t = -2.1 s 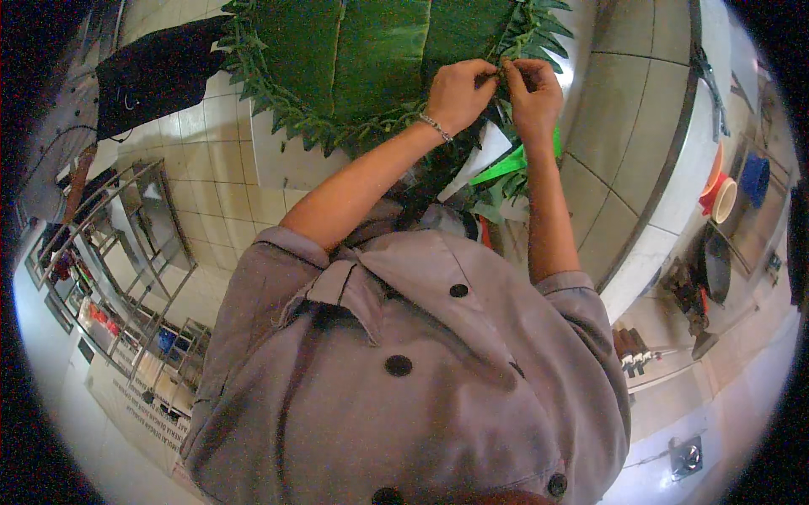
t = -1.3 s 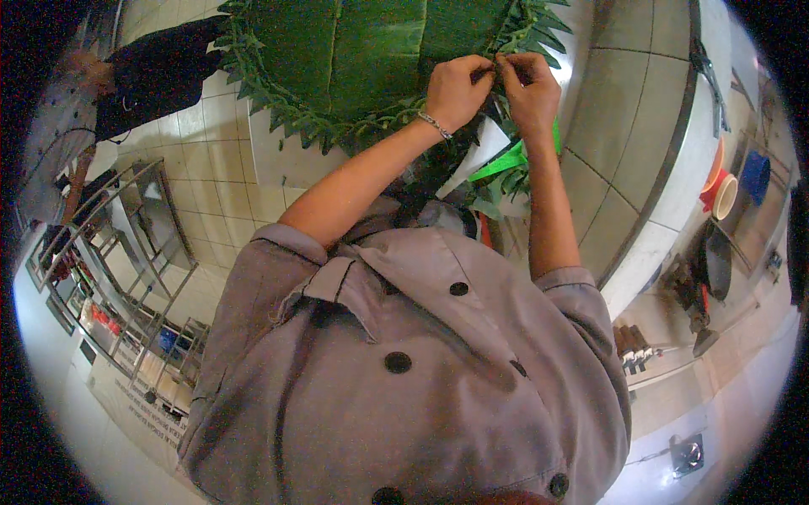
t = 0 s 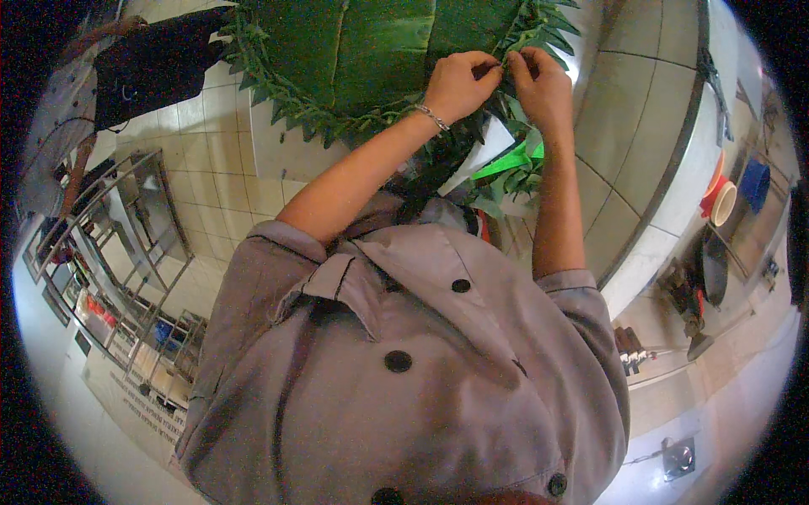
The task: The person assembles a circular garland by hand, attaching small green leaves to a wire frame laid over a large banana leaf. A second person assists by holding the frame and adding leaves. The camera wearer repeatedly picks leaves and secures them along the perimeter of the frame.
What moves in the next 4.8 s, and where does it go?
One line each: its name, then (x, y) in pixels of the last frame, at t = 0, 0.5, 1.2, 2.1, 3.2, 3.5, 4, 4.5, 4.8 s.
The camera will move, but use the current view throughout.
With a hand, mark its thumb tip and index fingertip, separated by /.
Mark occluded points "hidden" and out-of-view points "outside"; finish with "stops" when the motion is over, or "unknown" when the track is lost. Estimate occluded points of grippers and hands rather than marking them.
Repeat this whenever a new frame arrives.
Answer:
braided green leaf garland: (503, 64) (503, 62) (504, 63) (505, 58) (479, 68) (475, 81) (473, 89) (473, 86) (479, 85)
left hand: (500, 72)/(493, 63) (502, 69)/(496, 62) (501, 68)/(495, 63) (497, 74)/(493, 66) (517, 49)/(507, 49) (520, 53)/(513, 55) (516, 49)/(508, 47) (499, 3)/(493, 9) (505, 16)/(486, 21)
right hand: (512, 54)/(519, 54) (512, 54)/(519, 51) (510, 56)/(520, 51) (512, 59)/(517, 57) (496, 68)/(501, 68) (507, 68)/(513, 66) (517, 68)/(515, 66) stops

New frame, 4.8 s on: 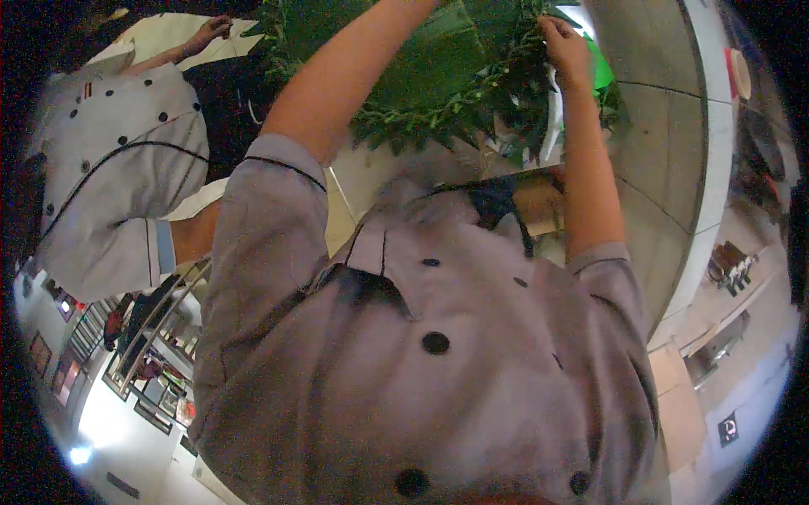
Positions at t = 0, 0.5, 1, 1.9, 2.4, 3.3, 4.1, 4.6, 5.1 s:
left hand: outside (549, 11)/(539, 11) (525, 8)/(528, 11) (538, 13)/(528, 9) (535, 3)/(534, 9) (530, 9)/(528, 12) (544, 13)/(537, 17) stops
right hand: (540, 21)/(542, 20) (543, 27)/(543, 28) (533, 24)/(534, 28) (533, 21)/(532, 25) (535, 21)/(533, 24) (539, 22)/(540, 24) (542, 26)/(542, 26) (541, 30)/(541, 34) (541, 35)/(540, 38)

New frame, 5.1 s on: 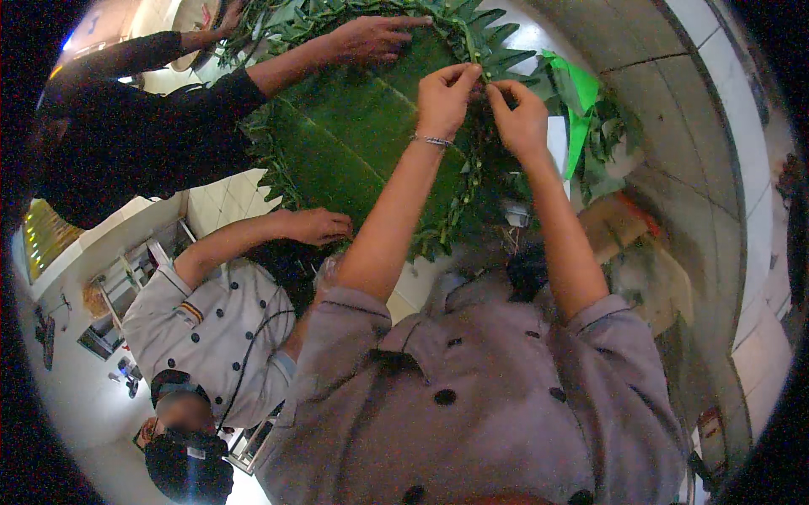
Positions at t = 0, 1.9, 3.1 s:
right hand: (489, 88)/(493, 86) (479, 42)/(483, 43) (488, 91)/(489, 79)

